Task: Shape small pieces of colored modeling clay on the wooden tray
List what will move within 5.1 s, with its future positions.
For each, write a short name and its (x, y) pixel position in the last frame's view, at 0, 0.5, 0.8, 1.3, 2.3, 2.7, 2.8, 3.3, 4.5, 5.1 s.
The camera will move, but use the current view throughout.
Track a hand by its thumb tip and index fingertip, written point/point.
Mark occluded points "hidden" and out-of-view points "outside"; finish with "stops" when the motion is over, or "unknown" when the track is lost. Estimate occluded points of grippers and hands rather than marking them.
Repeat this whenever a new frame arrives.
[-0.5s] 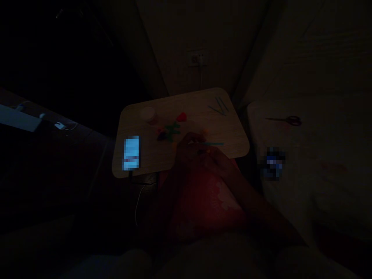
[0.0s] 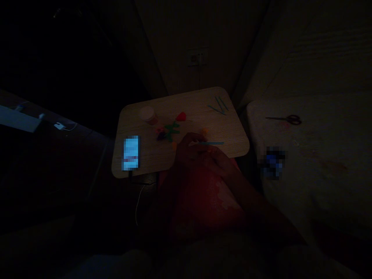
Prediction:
left hand: (210, 154)/(210, 149) (211, 152)/(209, 149) (208, 149)/(205, 148) (207, 148)/(205, 146) (198, 145)/(198, 144) (197, 145)/(197, 145) (197, 145)/(197, 144) (195, 146)/(196, 144) (200, 147)/(200, 145) (199, 147)/(200, 144)
right hand: (201, 151)/(201, 152) (203, 153)/(205, 152) (205, 147)/(204, 148) (206, 147)/(203, 148) (218, 144)/(215, 144) (206, 143)/(206, 144) (205, 143)/(205, 145) (203, 142)/(204, 143) (211, 142)/(211, 144) (208, 144)/(208, 146)

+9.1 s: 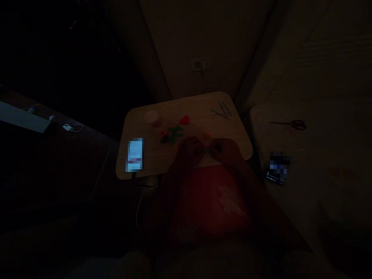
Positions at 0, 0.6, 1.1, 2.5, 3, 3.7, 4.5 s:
right hand: (211, 148)/(211, 149) (211, 148)/(212, 149) (215, 145)/(217, 149) (212, 147)/(213, 150) (218, 142)/(220, 146) (213, 147)/(214, 150) (213, 148)/(214, 150)

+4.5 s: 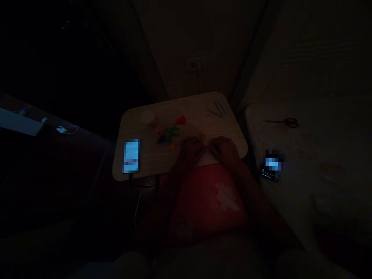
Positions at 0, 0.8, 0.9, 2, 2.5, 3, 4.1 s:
left hand: (205, 150)/(205, 148) (201, 151)/(201, 149) (201, 151)/(201, 148) (201, 150)/(202, 148) (202, 150)/(202, 148) (203, 148)/(202, 147) (198, 140)/(198, 142)
right hand: (209, 147)/(210, 149) (209, 146)/(210, 150) (208, 147)/(209, 150) (208, 146)/(208, 149) (212, 142)/(212, 146) (211, 142)/(212, 146) (208, 142)/(209, 137)

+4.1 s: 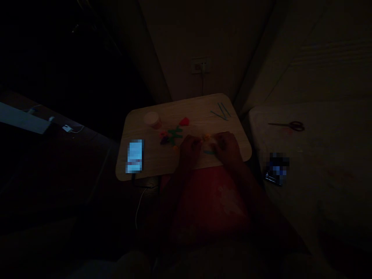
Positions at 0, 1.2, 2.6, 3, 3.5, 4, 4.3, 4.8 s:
yellow-orange clay figure: (206, 138) (207, 142) (208, 143) (209, 143) (215, 136) (212, 135) stops
left hand: (201, 142)/(200, 143) (203, 143)/(202, 145) (204, 145)/(206, 144) (205, 145)/(206, 145) (194, 142)/(194, 141) (183, 147)/(181, 141) (180, 153)/(178, 145) (191, 147)/(187, 145)
right hand: (210, 143)/(212, 139) (206, 145)/(205, 140) (207, 146)/(207, 143) (207, 145)/(207, 142) (212, 140)/(214, 136) (212, 139)/(213, 132) (220, 139)/(222, 128) (208, 149)/(209, 138)

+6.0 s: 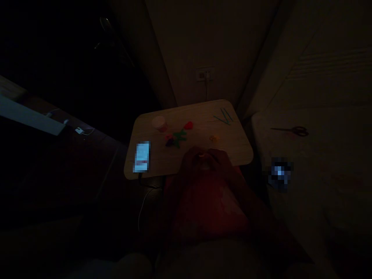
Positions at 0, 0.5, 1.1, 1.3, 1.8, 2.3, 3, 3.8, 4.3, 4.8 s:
small orange clay lump: (203, 157) (204, 157) (203, 151) (203, 147) (193, 146) hidden hidden hidden hidden hidden
left hand: (208, 156)/(205, 157) (205, 160)/(208, 159) (203, 148)/(205, 150) (202, 146)/(202, 148) (195, 147)/(195, 147) (197, 151)/(199, 151) (198, 143)/(201, 137) unknown
right hand: (204, 154)/(204, 160) (201, 158)/(202, 163) (206, 147)/(204, 153) (205, 146)/(203, 150) (215, 143)/(216, 148) (210, 146)/(210, 144) (202, 151)/(200, 148) (168, 136)/(196, 110) (196, 123)/(203, 96) (191, 131)/(198, 108)

